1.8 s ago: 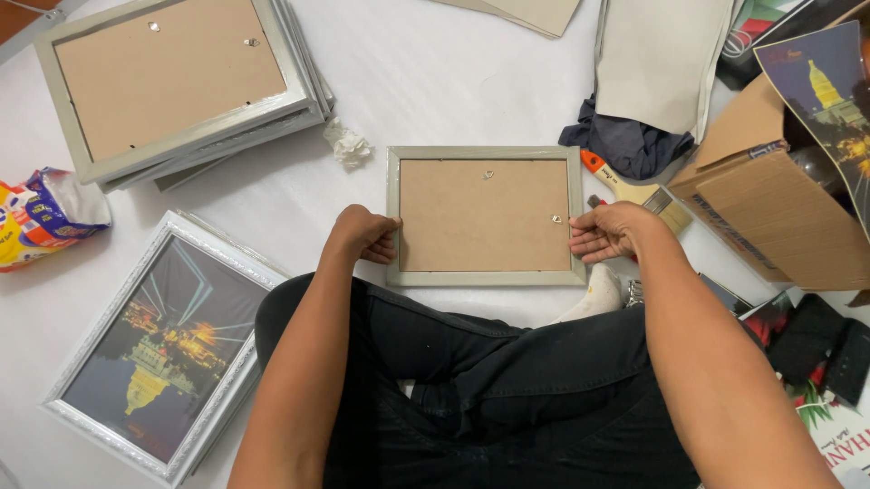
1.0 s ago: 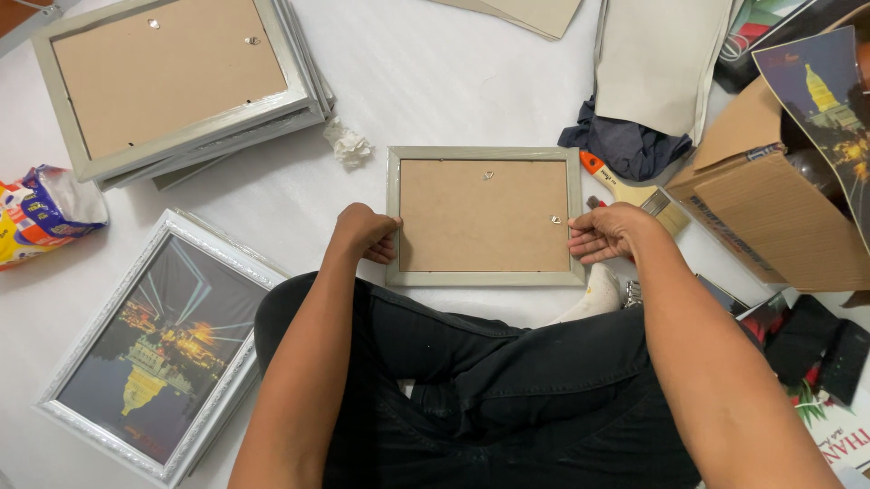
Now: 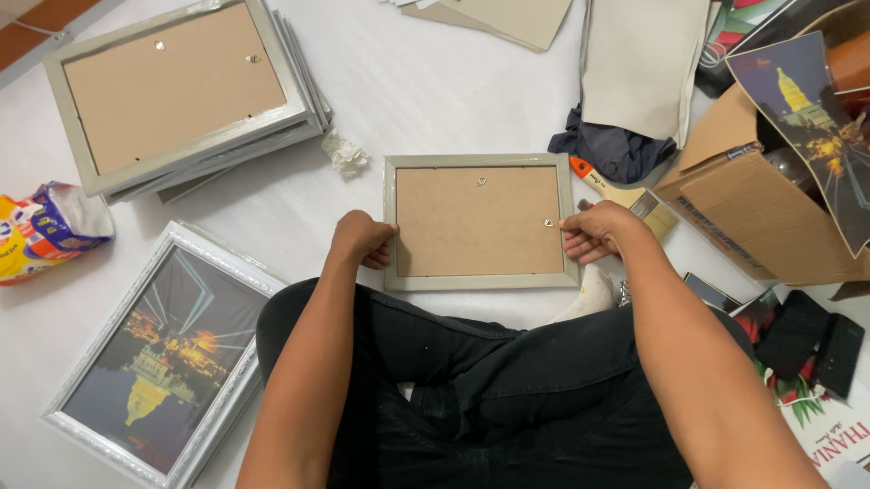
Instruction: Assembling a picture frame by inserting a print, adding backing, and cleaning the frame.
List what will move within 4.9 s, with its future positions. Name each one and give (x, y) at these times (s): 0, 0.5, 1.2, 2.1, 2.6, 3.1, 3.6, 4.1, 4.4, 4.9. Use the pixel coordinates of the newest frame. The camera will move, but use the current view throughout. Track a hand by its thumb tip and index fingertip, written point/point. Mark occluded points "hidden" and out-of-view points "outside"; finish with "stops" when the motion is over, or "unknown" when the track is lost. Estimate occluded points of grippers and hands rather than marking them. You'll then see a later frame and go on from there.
paintbrush with orange-tipped handle: (627, 198) (623, 189) (586, 178) (550, 257) (564, 158) (561, 266) (411, 200) (370, 276) (407, 175) (568, 152)
left hand: (386, 239)/(387, 249) (397, 222)/(379, 243) (402, 225)/(386, 238) (403, 230)/(387, 227) (405, 228)/(387, 229) (403, 222)/(385, 223) (376, 182)/(374, 204) (379, 177)/(360, 189) (383, 189)/(367, 194) (390, 202)/(375, 196)
right hand: (565, 227)/(569, 237) (624, 200)/(630, 182) (593, 173)/(596, 172) (566, 263)/(559, 243) (576, 172)/(575, 153) (580, 276)/(572, 258) (434, 211)/(428, 194) (402, 297)/(391, 283) (428, 167)/(430, 158) (580, 148)/(582, 141)

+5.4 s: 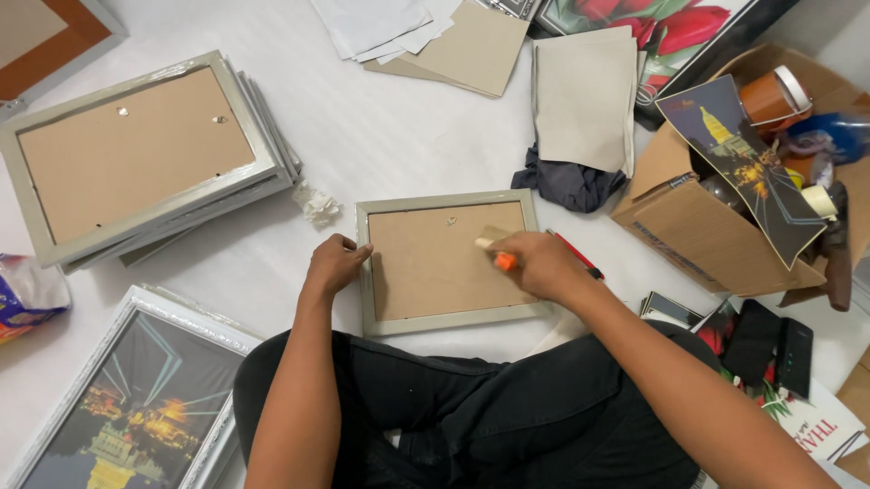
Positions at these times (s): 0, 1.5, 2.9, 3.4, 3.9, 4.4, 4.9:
paintbrush with orange-tipped handle: (496, 250) (422, 321) (558, 201) (575, 201) (559, 202) (568, 235) (571, 228)
right hand: (507, 263)/(493, 252) (425, 328)/(419, 325) (569, 190)/(570, 191) (586, 192)/(590, 191) (584, 177)/(604, 173) (557, 202)/(562, 181) (506, 234)/(525, 229)

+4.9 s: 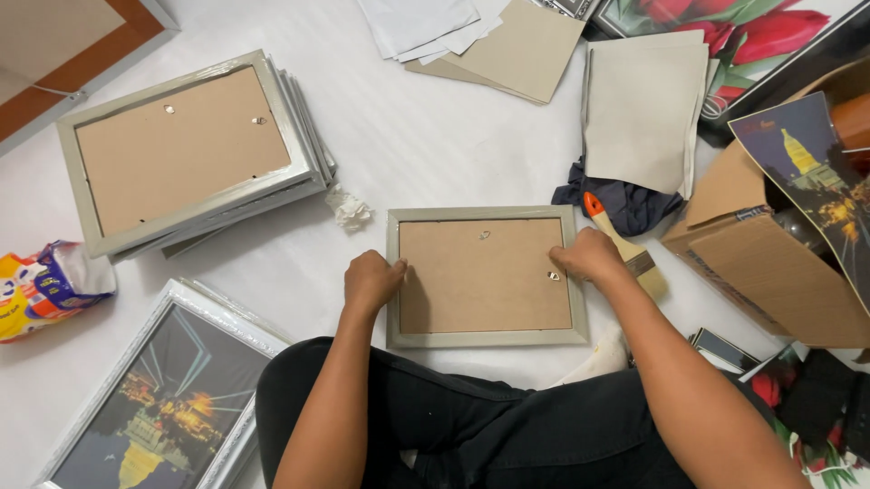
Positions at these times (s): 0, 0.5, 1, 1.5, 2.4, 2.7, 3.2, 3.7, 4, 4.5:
silver picture frame with brown backing: (485, 276) (487, 258) (532, 243) (596, 262) (566, 262) (564, 261) (566, 260) (569, 260) (574, 250) (545, 236)
dark navy cloth: (625, 202) (625, 202) (625, 202) (625, 202) (625, 202) (625, 202) (625, 202) (625, 202) (625, 202) (623, 180)
left hand: (399, 267)/(381, 272) (397, 245)/(384, 249) (432, 250)/(420, 252) (491, 274)/(476, 247) (460, 291)/(454, 262) (467, 286)/(456, 259) (467, 283)/(461, 257) (483, 277)/(459, 254) (594, 265)/(518, 206) (546, 258)/(505, 189)
right hand: (559, 254)/(579, 248) (569, 233)/(576, 230) (631, 251)/(632, 165) (703, 295)/(708, 181) (653, 260)/(650, 191) (653, 262)/(654, 190) (654, 263)/(659, 186) (649, 263)/(652, 186) (618, 231)/(590, 192) (625, 199)/(641, 182)

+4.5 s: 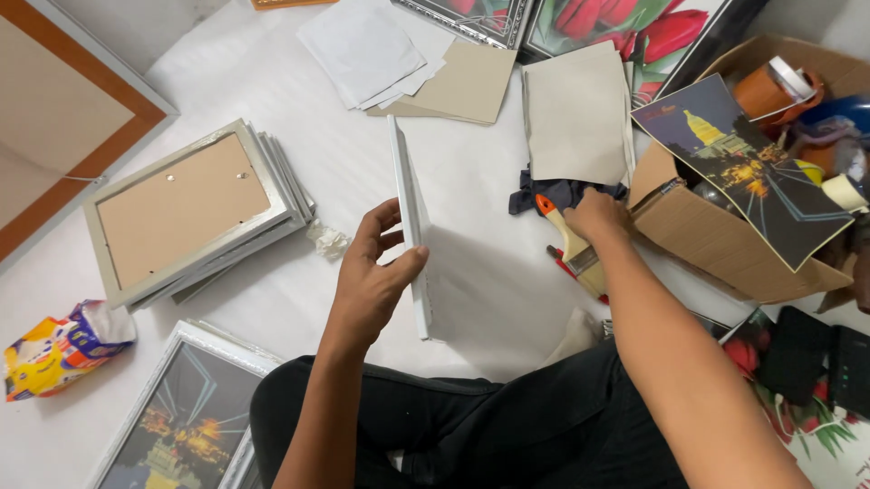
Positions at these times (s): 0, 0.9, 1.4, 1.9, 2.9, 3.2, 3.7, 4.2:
silver picture frame with brown backing: (412, 231) (394, 263) (386, 254) (385, 231) (346, 247) (297, 242) (311, 248) (335, 255)
dark navy cloth: (564, 194) (442, 298) (425, 303) (380, 355) (350, 312) (237, 305) (263, 190) (341, 251)
left hand: (426, 251)/(405, 205) (364, 235)/(359, 218) (360, 233)/(360, 218) (375, 220)/(370, 207) (336, 232)/(346, 215) (283, 236)/(316, 221) (305, 246)/(321, 222) (319, 252)/(329, 231)
right hand: (568, 211)/(583, 195) (433, 291)/(437, 285) (411, 328)/(418, 294) (411, 320)/(396, 306) (394, 294)/(419, 282) (351, 316)/(350, 287) (357, 198)/(355, 185) (375, 320)/(379, 280)

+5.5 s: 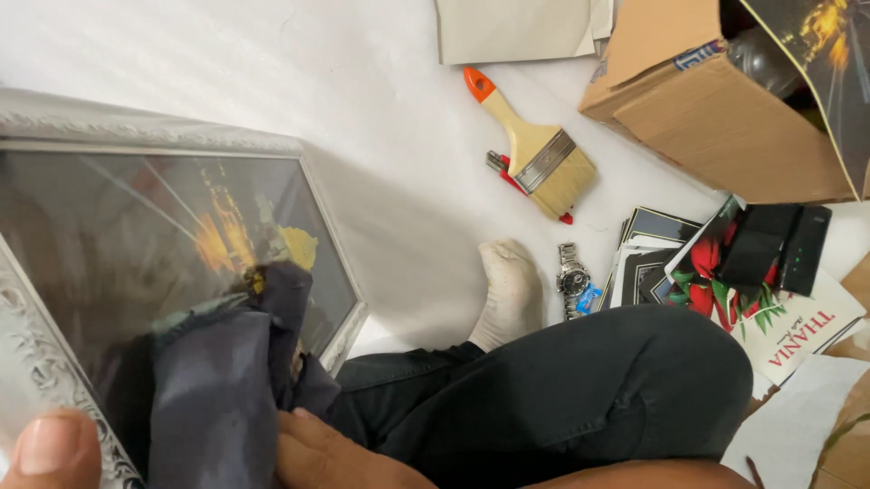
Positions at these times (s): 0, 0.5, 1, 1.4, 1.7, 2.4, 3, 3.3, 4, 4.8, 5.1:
silver picture frame with brown backing: hidden hidden hidden (138, 383) outside outside outside outside outside outside outside
dark navy cloth: (238, 380) (329, 298) (314, 332) (264, 281) (336, 227) (319, 114) (375, 238) (409, 320) (323, 164) (314, 274) (304, 99)
right hand: (307, 453)/(270, 394) (315, 377)/(299, 317) (335, 437)/(278, 351) outside/(195, 457) (320, 310)/(316, 246) (344, 218)/(309, 182) (357, 329)/(348, 292) outside (295, 295)/(267, 261) outside/(241, 469) (283, 236)/(265, 171)

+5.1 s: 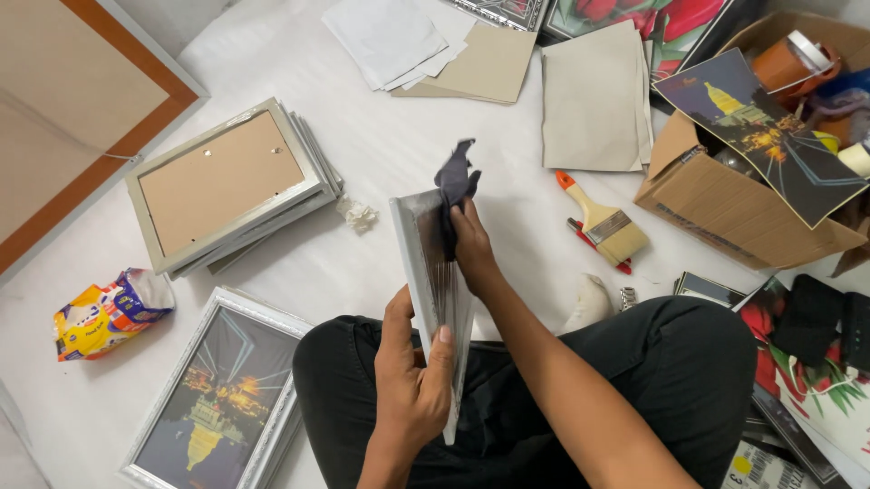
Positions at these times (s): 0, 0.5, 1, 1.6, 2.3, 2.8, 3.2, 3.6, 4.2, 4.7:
silver picture frame with brown backing: (438, 302) (440, 300) (445, 308) (483, 286) (562, 301) (562, 273) (507, 238) (194, 343) (158, 398) (178, 393)
dark navy cloth: (455, 187) (493, 300) (475, 288) (520, 205) stops
left hand: (445, 334)/(430, 281) (452, 329)/(432, 277) (463, 342)/(445, 288) (543, 366)/(500, 307) (449, 266)/(446, 249) (462, 264)/(464, 253) (314, 262)/(319, 244) (109, 451)/(104, 444) outside (127, 487)/outside
right hand: (458, 214)/(450, 194) (478, 315)/(467, 319) (477, 343)/(457, 319) (567, 343)/(544, 300) (604, 342)/(613, 316) (612, 304)/(627, 285) (650, 248)/(649, 247) (279, 296)/(288, 247) (247, 326)/(230, 294) (258, 322)/(244, 291)

